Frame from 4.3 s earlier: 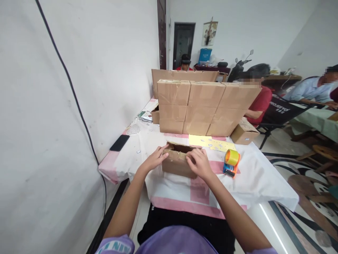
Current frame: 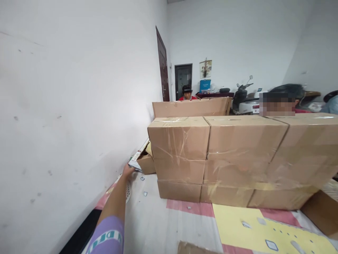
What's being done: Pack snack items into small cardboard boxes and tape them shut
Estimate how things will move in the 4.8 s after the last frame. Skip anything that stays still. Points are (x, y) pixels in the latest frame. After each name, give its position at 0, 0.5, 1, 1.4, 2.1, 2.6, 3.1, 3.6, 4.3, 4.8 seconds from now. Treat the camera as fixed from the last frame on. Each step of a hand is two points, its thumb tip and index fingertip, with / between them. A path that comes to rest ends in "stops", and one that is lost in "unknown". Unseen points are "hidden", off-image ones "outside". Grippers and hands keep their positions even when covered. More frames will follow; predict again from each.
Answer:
small cardboard box: (198, 249) (198, 249) outside outside outside outside outside outside outside outside
small green and white snack pack: hidden (129, 158) (132, 218) hidden outside outside outside outside hidden hidden

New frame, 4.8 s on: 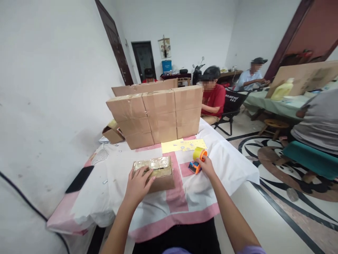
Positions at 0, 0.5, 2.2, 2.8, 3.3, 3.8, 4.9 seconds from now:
orange and blue tape dispenser with yellow tape: (198, 160) (188, 182) (201, 160) (200, 157) (208, 158) (213, 160) (205, 158)
short strip of clear tape: hidden hidden (151, 194) (154, 198) (149, 204) (152, 209) hidden
left hand: (152, 176)/(154, 170) (189, 194)/(190, 194) (153, 205)/(148, 193) (158, 210)/(153, 196) (153, 215)/(149, 201) (153, 216)/(153, 204) unknown
right hand: (197, 158)/(198, 159) (197, 179)/(192, 188) (201, 153)/(203, 157) (196, 153)/(203, 146) (208, 149)/(209, 150) (208, 153)/(212, 149) (200, 149)/(203, 145)

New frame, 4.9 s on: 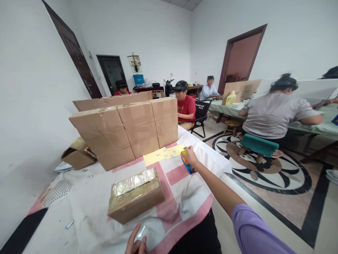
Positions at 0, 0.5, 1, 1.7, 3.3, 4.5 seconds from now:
small cardboard box: (136, 195) (136, 195) (136, 195) (136, 195) (138, 184) (140, 187)
short strip of clear tape: hidden hidden (155, 218) (147, 186) hidden hidden
right hand: (182, 153)/(184, 149) (159, 210)/(159, 197) (156, 223)/(156, 224) (147, 179)/(150, 182) (154, 178)/(156, 176) (161, 207)/(162, 177)

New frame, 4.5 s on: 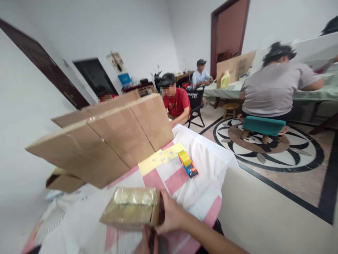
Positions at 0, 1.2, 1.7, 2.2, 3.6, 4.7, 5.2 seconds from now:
small cardboard box: (133, 209) (183, 129) stops
small cardboard box: (64, 181) (64, 181) (58, 175) (66, 220) (137, 194) (161, 197) (146, 194)
red and clear snack bag: (67, 178) (67, 178) (67, 178) (67, 178) (67, 178) (71, 179) (20, 218)

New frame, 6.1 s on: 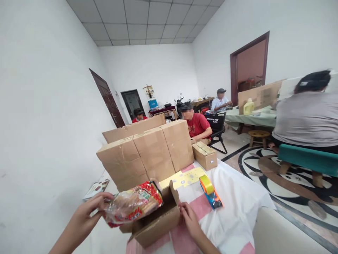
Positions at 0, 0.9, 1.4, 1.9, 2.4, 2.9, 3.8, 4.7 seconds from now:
small cardboard box: (156, 219) (156, 216) (156, 212) (154, 217) (154, 215) (153, 215) (156, 207) (156, 212)
red and clear snack bag: (134, 203) (157, 208) (162, 203) (152, 205) stops
left hand: (108, 211)/(100, 217) (138, 222)/(139, 223) (163, 204)/(168, 200) (138, 212)/(140, 207) (135, 214)/(135, 205) (138, 206)/(136, 197) (137, 207)/(133, 192) (135, 211)/(136, 190)
right hand: (182, 209)/(179, 211) (180, 210)/(177, 210) (180, 210)/(178, 211) (183, 208)/(178, 199) (175, 199)/(168, 194) (174, 201)/(167, 196) (174, 200)/(165, 199) (169, 206)/(170, 187)

